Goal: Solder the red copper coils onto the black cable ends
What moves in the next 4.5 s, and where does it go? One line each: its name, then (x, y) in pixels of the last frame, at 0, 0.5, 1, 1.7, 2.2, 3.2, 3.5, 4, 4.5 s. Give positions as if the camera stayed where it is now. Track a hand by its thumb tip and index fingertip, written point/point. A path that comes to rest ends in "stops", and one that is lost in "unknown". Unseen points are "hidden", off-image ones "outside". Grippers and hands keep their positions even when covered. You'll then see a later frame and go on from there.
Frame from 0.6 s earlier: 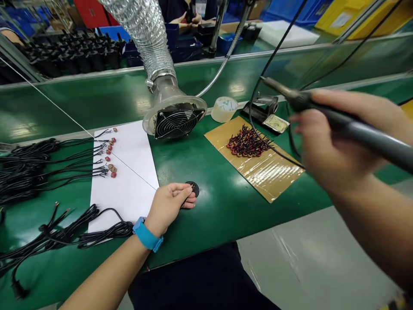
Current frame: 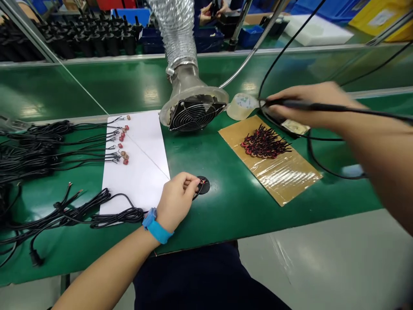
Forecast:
soldering iron: (298, 104) (271, 224) (255, 220) (235, 194) (221, 186) (254, 186) (247, 186) (248, 184) (249, 180)
red copper coil: (203, 183) (203, 182) (203, 182) (204, 182) (206, 182) (232, 190) stops
thin silver solder wire: (147, 156) (150, 148) (152, 148) (152, 151) (153, 147) (153, 151) stops
left hand: (198, 179)/(198, 184) (203, 187)/(198, 186) (203, 187)/(199, 193) (206, 192)/(201, 186) (201, 190)/(203, 187) (209, 198)/(209, 198) (210, 199)/(210, 199) (211, 198)/(214, 194) (210, 197)/(215, 192)
right hand: (295, 99)/(276, 108) (259, 220)/(248, 205) (243, 217)/(236, 203) (222, 190)/(218, 187) (208, 186)/(212, 183) (231, 196)/(226, 189) (225, 196)/(223, 189) (223, 195)/(224, 182) (225, 192)/(226, 178)

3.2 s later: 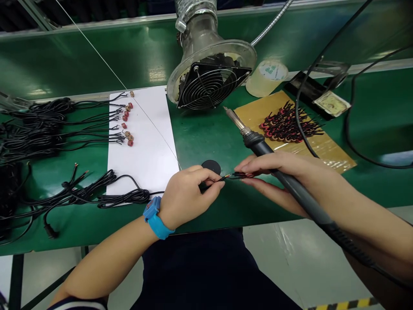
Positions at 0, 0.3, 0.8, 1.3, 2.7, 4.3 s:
soldering iron: (279, 171) (269, 170) (269, 168) (274, 163) (267, 170) (258, 170)
bundled black cable: (125, 199) (127, 198) (131, 196) (133, 194) (135, 193) (139, 193)
thin silver solder wire: (158, 131) (159, 130) (162, 131) (161, 132) (129, 83) (134, 78)
left hand: (219, 183)/(220, 183) (221, 184)/(221, 184) (222, 183)/(226, 179) (221, 182)/(227, 177) (222, 180)/(223, 173) (219, 179)/(221, 176)
right hand: (247, 181)/(242, 173) (240, 182)/(237, 174) (237, 180)/(239, 166) (240, 176)/(243, 161) (236, 176)/(237, 164) (229, 181)/(231, 162)

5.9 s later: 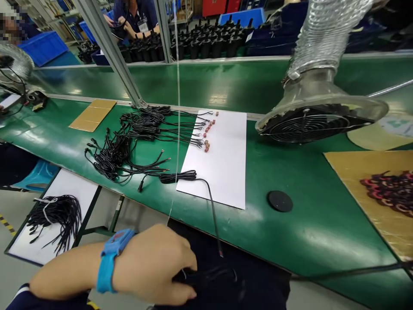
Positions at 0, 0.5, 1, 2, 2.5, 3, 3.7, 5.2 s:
soldering iron: hidden (330, 210) (211, 154) outside outside outside (320, 212) (318, 211)
bundled black cable: (203, 277) (135, 154) (137, 132) (150, 128) stops
bundled black cable: (177, 177) (177, 177) (177, 177) (177, 174) (180, 172) (184, 170) (192, 183) (195, 183)
red copper coil: hidden hidden hidden hidden hidden outside (294, 196) hidden
thin silver solder wire: (179, 146) (145, 71) (143, 92) (205, 167) (225, 138) (259, 87) (229, 154) (230, 155)
left hand: (188, 293)/(187, 278) (124, 155)/(120, 147) (135, 133)/(134, 123) (203, 217)/(222, 226) unknown

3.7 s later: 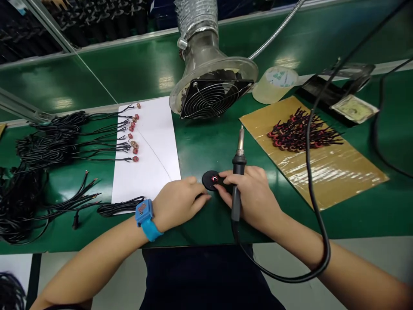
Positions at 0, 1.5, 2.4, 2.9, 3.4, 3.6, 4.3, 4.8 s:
soldering iron: (237, 185) (234, 187) (252, 207) (248, 186) (243, 198) (246, 198) (263, 198) (250, 188)
bundled black cable: (121, 207) (122, 207) (111, 212) (111, 212) (111, 212) (111, 212) (116, 214) (114, 212)
thin silver solder wire: (155, 155) (155, 157) (158, 166) (153, 163) (157, 166) (156, 168) (155, 189) (146, 162)
left hand: (208, 197)/(203, 197) (205, 179)/(208, 180) (219, 169)/(201, 187) (216, 176)/(212, 188) (217, 176)/(211, 185) (216, 174)/(207, 184) (192, 227)/(190, 227) (199, 181)/(205, 176)
right hand: (220, 185)/(224, 182) (217, 181)/(219, 184) (228, 195)/(232, 198) (224, 181)/(229, 174) (231, 192)/(224, 189) (229, 192)/(225, 191) (239, 188)/(242, 188) (217, 181)/(227, 178)

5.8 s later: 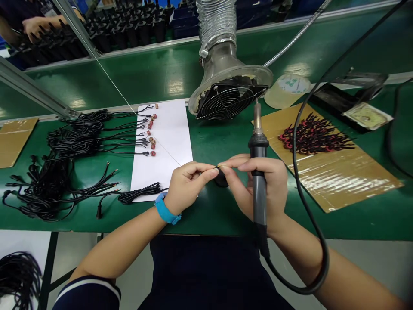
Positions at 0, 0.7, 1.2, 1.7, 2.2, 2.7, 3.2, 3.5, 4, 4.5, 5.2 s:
soldering iron: (259, 177) (260, 174) (265, 175) (263, 179) (265, 180) (267, 181) (261, 165) (261, 179) (254, 181) (276, 215) (270, 217)
thin silver solder wire: (168, 151) (168, 148) (173, 135) (176, 147) (175, 145) (178, 149) (173, 141) (175, 151) (177, 148) stops
left hand: (217, 171)/(217, 174) (218, 173)/(218, 171) (220, 172)/(217, 169) (230, 172)/(226, 172) (227, 173)/(225, 175) (230, 177)/(226, 180) (225, 171)/(221, 174) (219, 177)/(219, 180) (218, 177)/(219, 179) (219, 176)/(223, 177) (219, 177)/(223, 178)
right hand: (225, 171)/(241, 171) (225, 169)/(237, 160) (226, 173)/(244, 164) (231, 171)/(245, 162) (232, 172)/(236, 169) (233, 174)/(239, 170) (232, 168)/(238, 158) (233, 184)/(245, 172) (231, 181)/(237, 173) (263, 221)/(269, 197) (260, 219)/(257, 198)

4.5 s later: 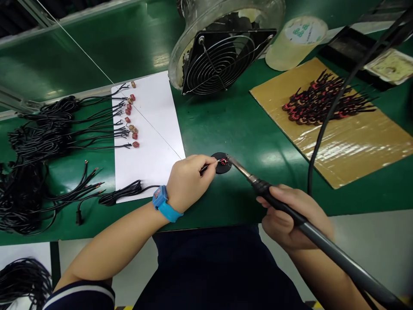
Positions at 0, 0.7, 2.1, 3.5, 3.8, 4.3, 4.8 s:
soldering iron: (284, 207) (276, 211) (291, 212) (253, 174) (254, 171) (252, 173) (269, 165)
thin silver solder wire: (158, 132) (160, 135) (158, 133) (166, 140) (166, 136) (159, 134) (159, 131)
left hand: (213, 164)/(218, 164) (213, 164)/(218, 165) (213, 165)/(218, 167) (216, 168)/(219, 164) (217, 169)/(221, 166) (219, 167)/(220, 162) (223, 164)/(217, 161)
right hand: (267, 212)/(275, 187) (264, 211)/(260, 189) (272, 213)/(275, 191) (228, 167)/(226, 159) (227, 167)/(230, 156) (228, 168)/(228, 162) (238, 165)/(241, 153)

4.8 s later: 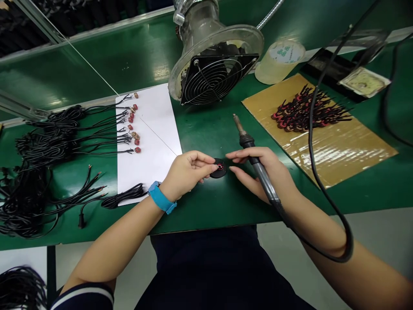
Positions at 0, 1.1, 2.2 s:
soldering iron: (259, 168) (248, 163) (235, 161)
thin silver solder wire: (160, 138) (161, 129) (160, 124)
left hand: (218, 168)/(213, 165) (215, 157)/(209, 155) (214, 157)/(215, 155)
right hand: (232, 169)/(234, 157) (226, 159)/(226, 155) (222, 157)/(217, 155)

